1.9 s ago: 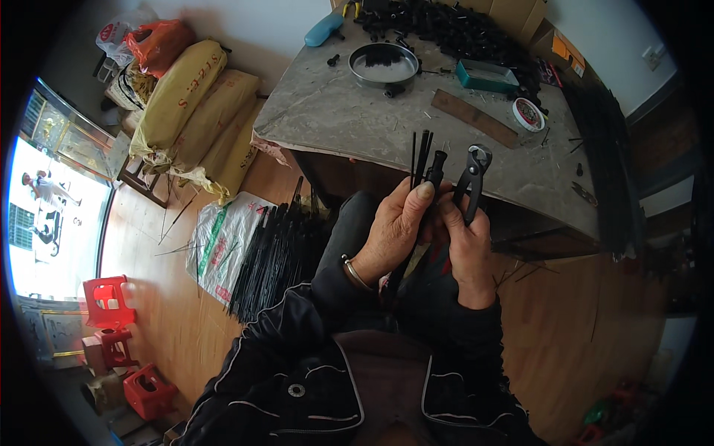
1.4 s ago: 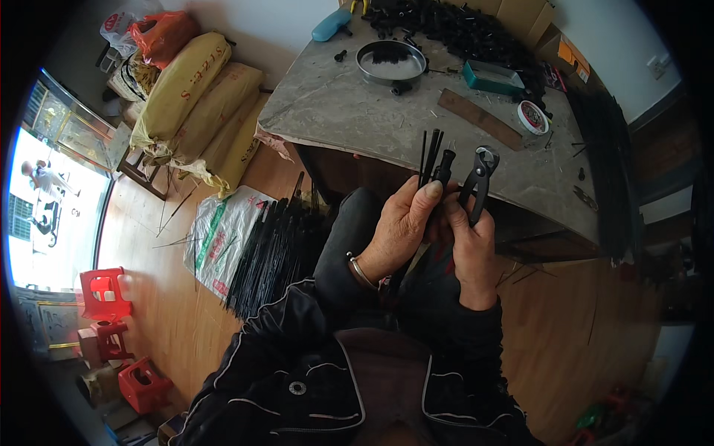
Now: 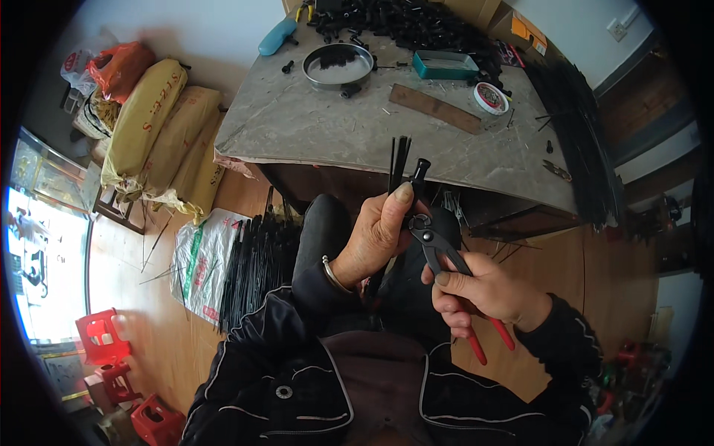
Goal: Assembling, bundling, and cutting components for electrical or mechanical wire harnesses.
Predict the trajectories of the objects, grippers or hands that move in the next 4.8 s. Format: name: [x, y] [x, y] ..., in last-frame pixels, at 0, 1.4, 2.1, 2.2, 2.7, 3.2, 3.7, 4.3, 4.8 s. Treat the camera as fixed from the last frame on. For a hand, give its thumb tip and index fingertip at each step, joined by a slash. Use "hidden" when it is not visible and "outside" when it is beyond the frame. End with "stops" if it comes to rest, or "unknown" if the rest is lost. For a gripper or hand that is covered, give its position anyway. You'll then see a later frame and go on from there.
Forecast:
red-handled end-cutting pincers: [455, 279] [448, 147] [458, 148] stops
bundle of thin black metal ribs: [386, 245] [319, 167] [465, 250] [473, 254] [392, 251] [380, 250] [402, 238] [381, 225] [383, 207]
small black plastic cap: hidden hidden hidden hidden hidden hidden hidden [343, 60] [386, 156]
left hand: [407, 185]/[425, 221] [282, 93]/[305, 122] [403, 242]/[415, 267] [456, 260]/[447, 238] [415, 215]/[413, 202] [394, 212]/[388, 232] [415, 189]/[412, 204] [343, 68]/[344, 62] [389, 143]/[395, 154]
right hand: [437, 277]/[428, 285] [427, 154]/[447, 137] [495, 242]/[481, 244] [463, 243]/[459, 244] [393, 228]/[399, 222] [398, 246]/[396, 235] [396, 217]/[396, 212] [388, 211]/[390, 209] [385, 193]/[382, 194]

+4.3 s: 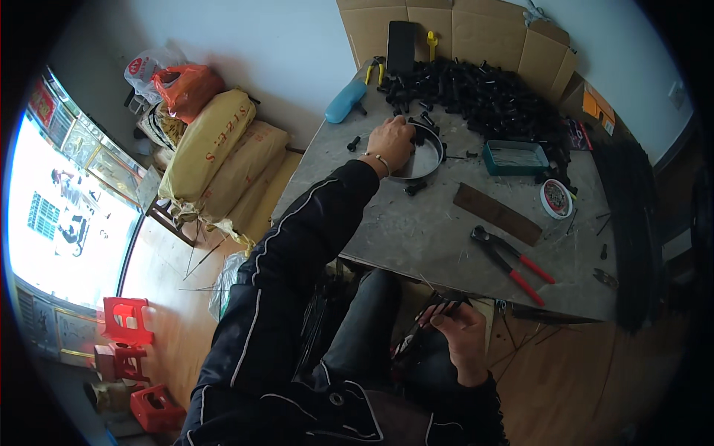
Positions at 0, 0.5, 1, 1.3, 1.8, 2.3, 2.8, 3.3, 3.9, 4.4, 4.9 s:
bundle of thin black metal ribs: [422, 329] [427, 317] [422, 347] [424, 350] [426, 344] [428, 343] [427, 344] [430, 344] [434, 346] [439, 360] [428, 393]
small black plastic cap: [413, 136] [440, 271] [441, 299] [445, 303] [446, 298] [449, 298] [449, 301] [449, 298] [454, 308] [454, 323] [438, 396]
left hand: [412, 146]/[413, 138] [445, 259]/[450, 267] [436, 286]/[449, 292] [443, 286]/[446, 293] [448, 281]/[453, 288] [452, 272]/[449, 283] [450, 279]/[449, 288] [450, 288]/[451, 284] [446, 319]/[459, 297] [446, 336]/[458, 313] [418, 409]/[449, 393]
right hand: [432, 317]/[434, 316] [433, 301]/[429, 299] [428, 323]/[424, 321] [431, 324]/[429, 322] [430, 321]/[428, 318] [432, 316]/[431, 314] [429, 318]/[428, 315] [431, 317]/[431, 316] [444, 318]/[441, 317] [440, 338]/[442, 332] [426, 390]/[422, 380]

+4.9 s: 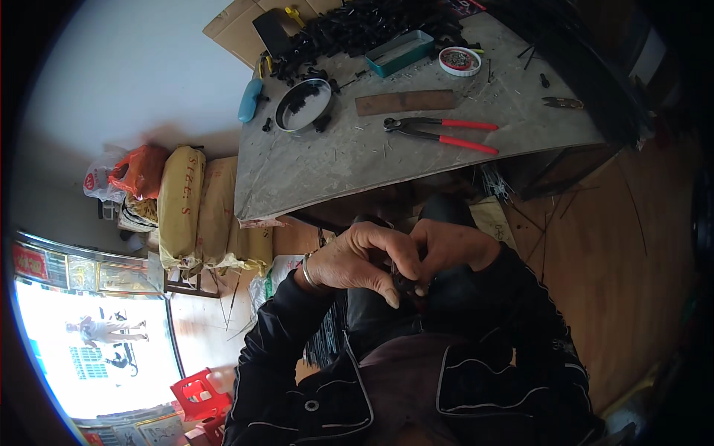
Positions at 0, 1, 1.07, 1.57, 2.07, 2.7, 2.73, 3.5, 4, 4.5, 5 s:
red-handled end-cutting pincers: [440, 130] [440, 130] [440, 130] [440, 130] [440, 130] [440, 130] [440, 130] [425, 216] [427, 250] [420, 273] [433, 268]
bundle of thin black metal ribs: [408, 290] [386, 256] [386, 257] [397, 256] [378, 257] [369, 260] [369, 260] [367, 264] [370, 265] [374, 269] [372, 272]
small black plastic cap: [403, 283] [354, 214] [352, 216] [364, 223] [350, 217] [350, 226] [349, 226] [351, 223] [357, 224] [361, 228] hidden
left hand: [391, 306]/[413, 276] [363, 215]/[356, 201] [364, 220]/[355, 205] [381, 233]/[379, 220] [334, 213]/[364, 211] [322, 215]/[361, 224] [321, 216]/[361, 226] [317, 203]/[370, 219] [327, 202]/[377, 215] [332, 205]/[380, 224] [341, 211]/[382, 225]
right hand: [415, 291]/[408, 284] [374, 229]/[386, 228] [377, 224]/[385, 223] [384, 238]/[393, 246] [366, 223]/[378, 210] [402, 177]/[411, 183] [414, 161]/[424, 165] [443, 216]/[445, 201] [433, 281]/[436, 264] [429, 299]/[422, 296] [436, 296]/[431, 288]

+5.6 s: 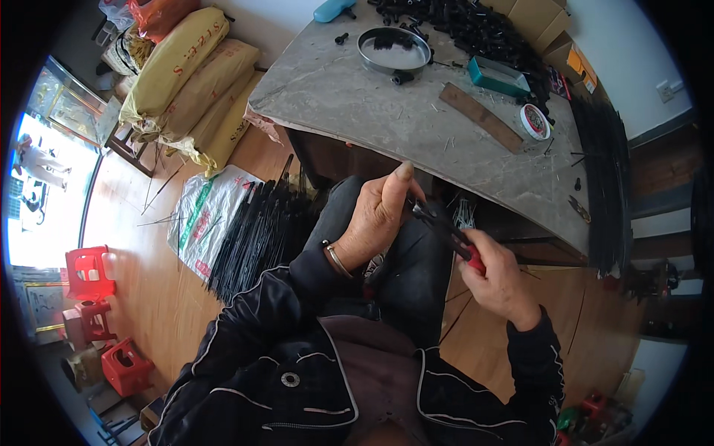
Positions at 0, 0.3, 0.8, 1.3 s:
red-handled end-cutting pincers: [460, 245] [441, 279] [439, 279] [460, 247]
left hand: [408, 165]/[419, 206] [414, 181]/[426, 221] [407, 175]/[420, 222] [395, 175]/[408, 216]
right hand: [457, 269]/[455, 247] [444, 296]/[429, 313] [434, 288]/[418, 303] [469, 246]/[470, 235]

